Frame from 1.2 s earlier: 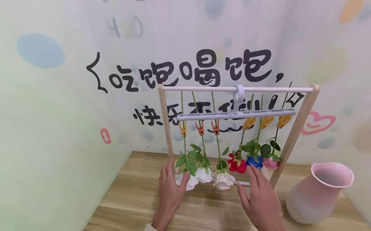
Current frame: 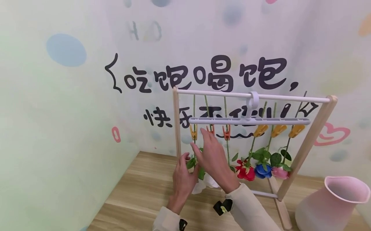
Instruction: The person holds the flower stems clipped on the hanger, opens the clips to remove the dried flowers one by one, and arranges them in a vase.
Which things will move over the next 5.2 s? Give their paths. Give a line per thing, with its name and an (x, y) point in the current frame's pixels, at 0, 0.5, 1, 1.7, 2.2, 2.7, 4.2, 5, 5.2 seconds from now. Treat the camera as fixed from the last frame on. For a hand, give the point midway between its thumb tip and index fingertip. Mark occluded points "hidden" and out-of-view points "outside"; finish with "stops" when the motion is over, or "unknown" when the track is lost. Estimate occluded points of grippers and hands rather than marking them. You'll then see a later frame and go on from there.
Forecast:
white rose with leafy stem: (195, 165) (195, 165) (195, 166) (191, 167) (187, 174) (183, 181) (187, 201) (195, 208) (196, 208)
left hand: (194, 159) (195, 161) (196, 165) (192, 167) (186, 178) (182, 184) (184, 201) (190, 208) (191, 207)
right hand: (195, 136) (192, 131) (192, 131) (194, 134) (192, 132) (192, 132) (237, 175) (225, 198) (223, 204)

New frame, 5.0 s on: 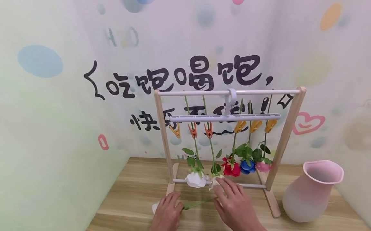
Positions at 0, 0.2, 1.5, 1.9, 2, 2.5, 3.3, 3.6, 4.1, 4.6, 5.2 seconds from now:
white rose with leafy stem: (184, 207) (185, 206) (198, 204) (201, 199) (202, 197) (205, 184) (218, 160) (219, 154) (227, 135) (244, 118) (272, 113)
left hand: (180, 207) (180, 206) (193, 203) (197, 196) (196, 193) (186, 181) (189, 165) (193, 161) (198, 158) (199, 157) (201, 158)
right hand: (212, 194) (211, 200) (216, 208) (218, 205) (219, 204) (226, 194) (243, 174) (244, 167) (255, 151) (272, 135) (295, 131)

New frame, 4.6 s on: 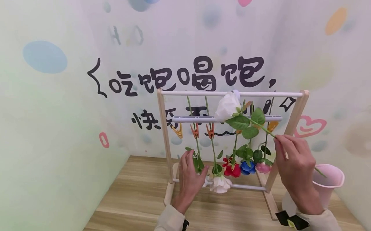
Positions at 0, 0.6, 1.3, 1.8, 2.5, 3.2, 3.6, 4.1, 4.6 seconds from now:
white rose with leafy stem: (247, 119) (275, 116) (297, 123) (304, 129) (299, 151) (305, 159) (308, 164) stops
white rose with leafy stem: (198, 161) (197, 161) (196, 161) (196, 160) (193, 161) (189, 162) (186, 162) stops
right hand: (275, 137) (298, 134) (311, 143) (319, 152) (312, 167) (307, 151) (255, 143) (209, 138) (194, 134)

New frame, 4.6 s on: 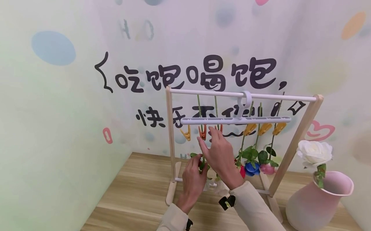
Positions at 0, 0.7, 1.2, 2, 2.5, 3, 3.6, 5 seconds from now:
white rose with leafy stem: (203, 162) (203, 162) (200, 170) (193, 177) (192, 183) (192, 186) (194, 192) (204, 191)
left hand: (205, 160) (206, 161) (201, 166) (193, 177) (191, 182) (190, 188) (193, 193) (200, 197)
right hand: (202, 133) (202, 135) (202, 134) (203, 136) (225, 145) (243, 159) (237, 180) (217, 204)

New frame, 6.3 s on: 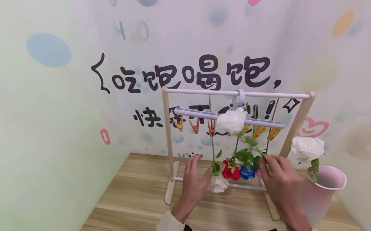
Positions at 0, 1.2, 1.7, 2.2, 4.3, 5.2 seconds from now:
white rose with leafy stem: (250, 141) (312, 107) (331, 119) (337, 139) (325, 176) (325, 176)
left hand: (207, 161) (215, 159) stops
right hand: (262, 156) (321, 129) (333, 141) (336, 159) (345, 161) (238, 134)

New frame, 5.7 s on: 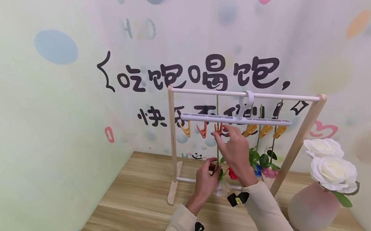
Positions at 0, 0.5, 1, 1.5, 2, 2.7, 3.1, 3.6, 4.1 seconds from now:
pale cream rose with stem: (219, 166) (219, 166) (214, 175) (207, 185) (202, 187) (201, 187) (204, 187) (210, 182) (222, 169)
left hand: (219, 163) (220, 163) (215, 173) (208, 187) (198, 191) (196, 190) (198, 189) (204, 182) (201, 168)
right hand: (217, 130) (217, 131) (215, 130) (216, 131) (218, 146) (211, 187) (210, 193) (218, 190) (232, 181)

